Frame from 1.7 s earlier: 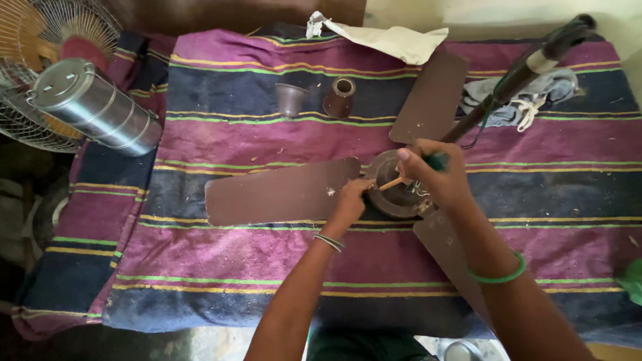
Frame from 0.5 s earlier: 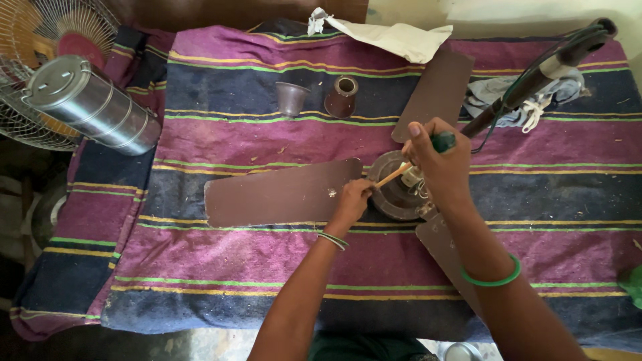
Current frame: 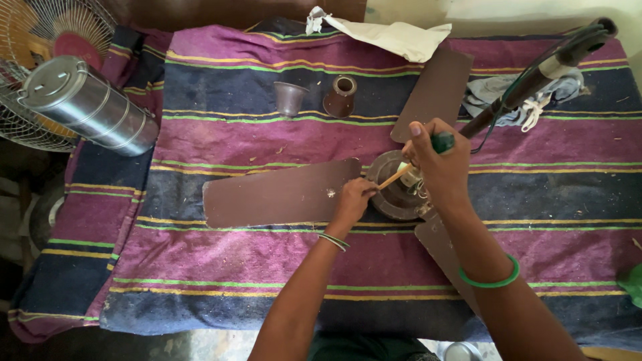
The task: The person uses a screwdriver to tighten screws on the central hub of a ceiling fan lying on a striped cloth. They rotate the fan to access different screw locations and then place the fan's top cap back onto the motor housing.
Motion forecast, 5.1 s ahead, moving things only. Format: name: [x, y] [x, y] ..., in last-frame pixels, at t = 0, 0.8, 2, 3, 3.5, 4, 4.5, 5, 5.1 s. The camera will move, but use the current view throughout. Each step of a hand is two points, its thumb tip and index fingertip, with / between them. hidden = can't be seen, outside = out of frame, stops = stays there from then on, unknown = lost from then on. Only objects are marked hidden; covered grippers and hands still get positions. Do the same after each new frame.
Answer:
green-handled screwdriver: [409, 165] [411, 162] [393, 160] [389, 158] [394, 151] [377, 173] stops
brown ceiling fan: [399, 188] [398, 187] [401, 190] [407, 189] [407, 188] [397, 194] [389, 197] stops
left hand: [374, 192]/[377, 186] [369, 193]/[375, 184] [377, 189]/[375, 186] [374, 190]/[372, 191] [375, 189]/[373, 189] [378, 193]/[369, 197] stops
right hand: [415, 124]/[421, 148] [419, 118]/[423, 144] [391, 131]/[412, 152] [384, 113]/[387, 142] [394, 105]/[394, 139] [363, 150]/[385, 173] [398, 129]/[402, 165] [402, 126]/[397, 155] [402, 129]/[395, 155]

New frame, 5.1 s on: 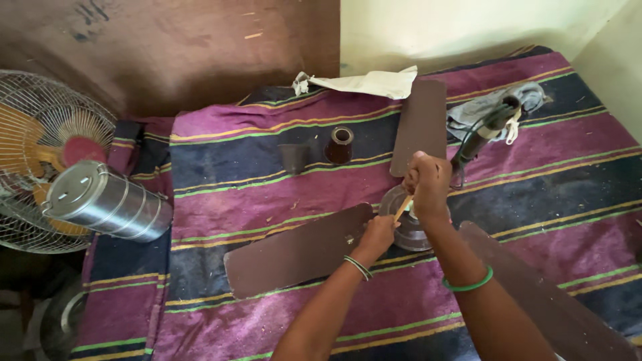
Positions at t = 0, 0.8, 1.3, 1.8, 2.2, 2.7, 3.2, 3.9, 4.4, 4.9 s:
right hand: [419, 156]/[419, 180] [415, 163]/[413, 188] [420, 156]/[425, 182] [422, 152]/[416, 180] [412, 151]/[407, 179] [389, 162]/[409, 181] [400, 148]/[398, 174] [404, 155]/[410, 174] [419, 158]/[424, 185] [425, 154]/[422, 181]

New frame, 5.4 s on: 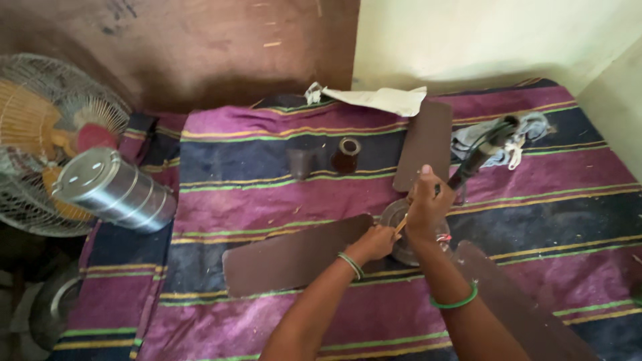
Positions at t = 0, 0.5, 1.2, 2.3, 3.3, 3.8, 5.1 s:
green-handled screwdriver: [411, 215] [403, 217] [402, 207] [400, 208] [411, 208] [412, 213] [414, 208]
left hand: [399, 236]/[394, 238] [399, 238]/[396, 237] [398, 234]/[393, 237] [397, 231]/[398, 225] [398, 233]/[395, 232] stops
right hand: [427, 168]/[420, 193] [394, 187]/[415, 208] [402, 161]/[398, 183] [388, 172]/[391, 193] [423, 161]/[419, 188] [427, 169]/[420, 191] [435, 172]/[433, 198]

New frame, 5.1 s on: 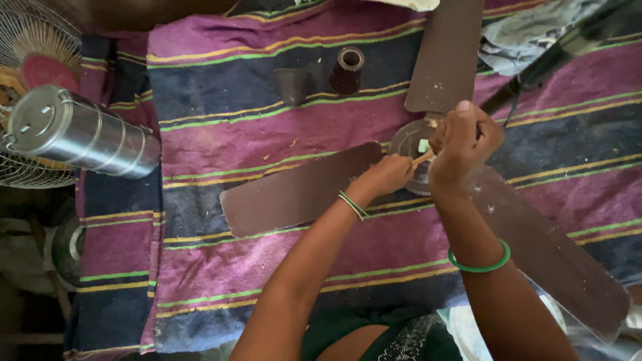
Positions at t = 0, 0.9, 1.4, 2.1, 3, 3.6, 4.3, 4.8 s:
green-handled screwdriver: [433, 153] [436, 150] [433, 155] [456, 167] [528, 202] [566, 207] [583, 194] [594, 190]
left hand: [415, 168]/[407, 171] [415, 169]/[404, 173] [411, 170]/[402, 176] [412, 177]/[408, 177] [389, 184]/[386, 155] [390, 183]/[384, 152] [434, 205]/[436, 185] [446, 189]/[452, 170]
right hand: [466, 103]/[460, 139] [440, 110]/[461, 137] [433, 119]/[432, 149] [497, 119]/[487, 134] [603, 177]/[584, 217] outside/[625, 224] [639, 166]/[631, 199] [633, 154]/[628, 183]

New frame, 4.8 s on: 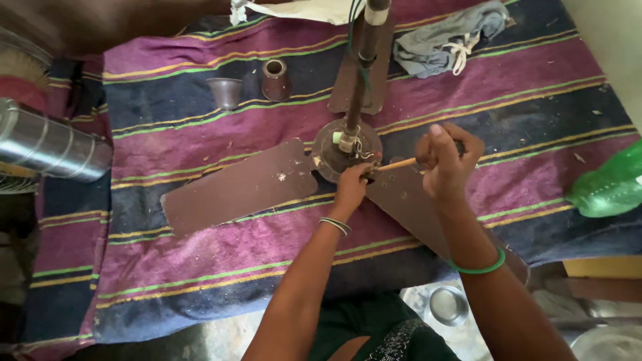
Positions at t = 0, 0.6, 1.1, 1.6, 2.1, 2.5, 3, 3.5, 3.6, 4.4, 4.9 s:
green-handled screwdriver: [415, 160] [413, 158] [398, 133] [395, 139] [386, 139] [385, 140] [384, 141] [398, 143] [399, 144] [391, 145] [388, 152]
left hand: [365, 182]/[370, 165] [363, 185]/[371, 165] [371, 176]/[372, 168] [380, 171]/[374, 170] [378, 167]/[375, 166] [376, 170]/[379, 161] [375, 171]/[378, 161] [375, 169]/[375, 162] [375, 171]/[372, 167] [363, 179]/[371, 169] [363, 184]/[374, 169]
right hand: [436, 128]/[440, 154] [432, 125]/[434, 153] [401, 86]/[404, 103] [392, 93]/[393, 118] [379, 95]/[378, 112] [373, 110]/[399, 125] [378, 102]/[393, 122] [406, 99]/[414, 122] [403, 97]/[414, 121] [394, 107]/[404, 127] [389, 115]/[394, 135]

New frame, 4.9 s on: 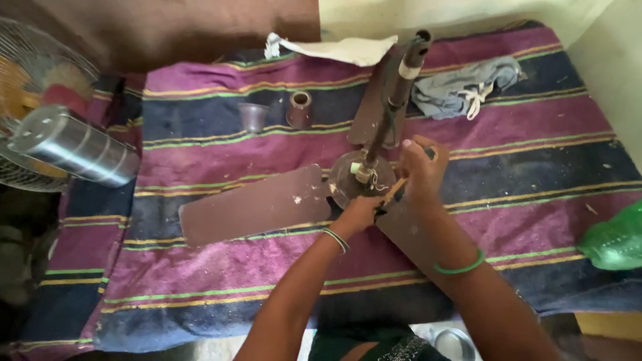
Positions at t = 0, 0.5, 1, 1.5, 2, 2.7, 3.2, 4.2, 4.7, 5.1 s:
green-handled screwdriver: [405, 179] [459, 202] [488, 211] [493, 217] [478, 211] [439, 179] [436, 177] [417, 165] [426, 160] [422, 166]
left hand: [375, 213]/[387, 199] [393, 227]/[387, 202] [390, 231]/[380, 219] [390, 223]/[398, 224] [395, 227]/[401, 227] [390, 232]/[376, 227] [389, 232]/[375, 227] [409, 179]/[408, 179] [415, 181]/[408, 181] [411, 184]/[409, 185]
right hand: [408, 144]/[413, 164] [488, 174]/[490, 198] [543, 191]/[547, 220] [550, 198]/[553, 226] [525, 192]/[533, 216] [461, 149]/[469, 170] [456, 145]/[464, 168] [413, 137]/[421, 160] [436, 117]/[446, 141] [437, 120]/[435, 141]

